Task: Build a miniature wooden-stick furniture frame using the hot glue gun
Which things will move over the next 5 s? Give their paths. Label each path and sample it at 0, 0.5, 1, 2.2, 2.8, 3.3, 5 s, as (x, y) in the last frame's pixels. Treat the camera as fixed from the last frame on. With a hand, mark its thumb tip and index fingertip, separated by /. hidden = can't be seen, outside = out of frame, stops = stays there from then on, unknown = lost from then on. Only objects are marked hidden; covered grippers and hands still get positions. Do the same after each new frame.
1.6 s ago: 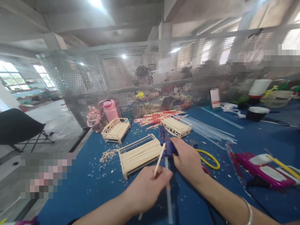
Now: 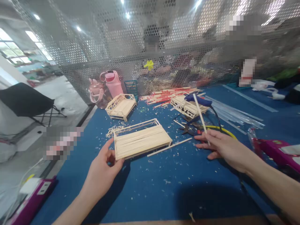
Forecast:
long wooden-stick furniture frame: (142, 140) (129, 174) (148, 182) (164, 184) (164, 183) (165, 181) (161, 183)
thin wooden stick: (202, 119) (173, 164) (183, 124) (162, 163) (159, 164) (168, 163) (166, 164)
thin wooden stick: (170, 147) (180, 175) (185, 138) stops
left hand: (124, 156)/(114, 139) (99, 192)/(85, 171) (113, 196)/(103, 171) (122, 160)/(122, 154) (137, 163)/(144, 159) (163, 163)/(158, 179) unknown
right hand: (200, 133)/(198, 135) (186, 163)/(180, 163) (194, 136)/(195, 137) (176, 162)/(174, 165) (178, 163)/(173, 167) (201, 159)/(193, 146) (195, 173)/(188, 161)

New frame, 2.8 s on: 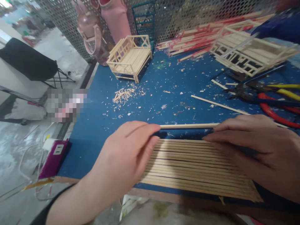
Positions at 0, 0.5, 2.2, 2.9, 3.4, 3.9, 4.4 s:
long wooden-stick furniture frame: (192, 164) (192, 161) (186, 163) (187, 120) (179, 129) (184, 129) (198, 143)
thin wooden stick: (187, 141) (198, 138) (196, 140) (206, 128) (200, 138) (200, 164) (205, 159)
left hand: (154, 138)/(162, 132) (191, 139)/(180, 157) unknown
right hand: (219, 142)/(207, 145) (279, 142)/(264, 119) (246, 157)/(232, 139) (261, 142)/(254, 142) (261, 159)/(249, 147) (264, 161)/(248, 148) (262, 163)/(247, 144)

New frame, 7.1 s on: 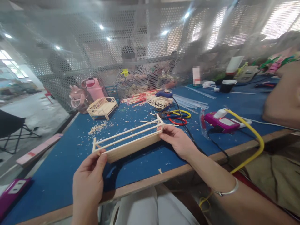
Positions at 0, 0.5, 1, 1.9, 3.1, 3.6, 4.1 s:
long wooden-stick furniture frame: (130, 141) (138, 127) (131, 131) (133, 127) (129, 137) (129, 135) (129, 134)
thin wooden stick: (133, 141) (132, 127) hidden hidden (128, 133) stops
left hand: (105, 152)/(102, 151) (103, 148)/(97, 147) (118, 120)/(124, 117) (116, 123)/(117, 117) (101, 140)/(102, 139) (108, 142)/(109, 140) (107, 142)/(107, 140)
right hand: (157, 136)/(158, 131) (152, 105)/(152, 92) (123, 111)/(114, 104) (130, 105)/(127, 99) (149, 128)/(151, 128) stops

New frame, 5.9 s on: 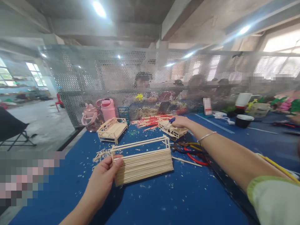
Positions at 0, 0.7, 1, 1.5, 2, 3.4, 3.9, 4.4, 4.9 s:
blue hot glue gun: (183, 118) (196, 109) (198, 151) (192, 152) (191, 152) (181, 177) (216, 208) outside (161, 183)
long wooden-stick furniture frame: (142, 162) (138, 162) (140, 165) (141, 165) (141, 165) (144, 159) (149, 161) (145, 161) (145, 167)
thin wooden stick: (142, 154) (139, 153) (141, 156) (143, 156) (143, 156) (145, 154) (148, 160) (146, 159) hidden
left hand: (126, 157)/(124, 158) (124, 159)/(121, 160) (126, 164)/(125, 164) (127, 163)/(126, 163) (127, 163)/(126, 163) (128, 167)/(130, 164) (131, 172)/(131, 172) (133, 171)/(129, 168) (132, 179)/(127, 173)

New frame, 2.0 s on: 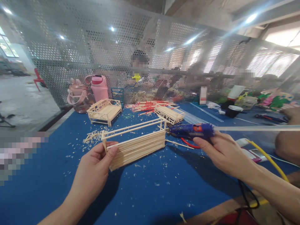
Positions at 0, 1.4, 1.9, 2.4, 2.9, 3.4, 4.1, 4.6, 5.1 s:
blue hot glue gun: (193, 131) (184, 156) (226, 185) (255, 209) (162, 162) (156, 161) (163, 165) (251, 198) (223, 163)
long wooden-stick furniture frame: (136, 146) (138, 143) (147, 146) (145, 147) (138, 153) (136, 151) (134, 149) (142, 146) (143, 158)
thin wooden stick: (138, 137) (140, 136) (144, 143) (143, 142) hidden hidden hidden (142, 141) (145, 159)
left hand: (121, 143)/(119, 145) (122, 148)/(123, 146) (124, 153)/(124, 153) (127, 151)/(122, 149) (126, 159)/(121, 154) (126, 159)/(121, 156) (120, 156)/(120, 151) (122, 152)/(118, 150) (118, 160)/(109, 161)
right hand: (194, 138)/(210, 154) (179, 162)/(179, 169) (195, 184)/(199, 157) (204, 196)/(211, 167) (161, 164)/(153, 154) (157, 165)/(152, 151) (163, 163)/(160, 148) (212, 181)/(213, 169) (196, 165)/(198, 159)

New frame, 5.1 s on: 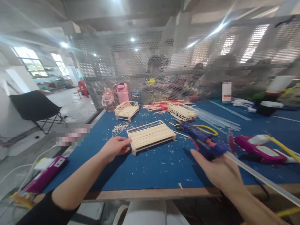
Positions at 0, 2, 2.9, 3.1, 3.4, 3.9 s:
blue hot glue gun: (205, 141) (204, 120) (226, 141) (235, 148) (221, 140) (216, 136)
thin wooden stick: (153, 140) (153, 140) (153, 134) (157, 138) stops
left hand: (134, 140)/(129, 140) (138, 145)/(134, 145) (136, 143)/(135, 144) (137, 146)/(137, 148) stops
right hand: (192, 147)/(195, 143) (188, 136)/(187, 127) (214, 147)/(216, 162) (225, 154)/(221, 162) (215, 147)/(209, 150) (209, 143)/(220, 161)

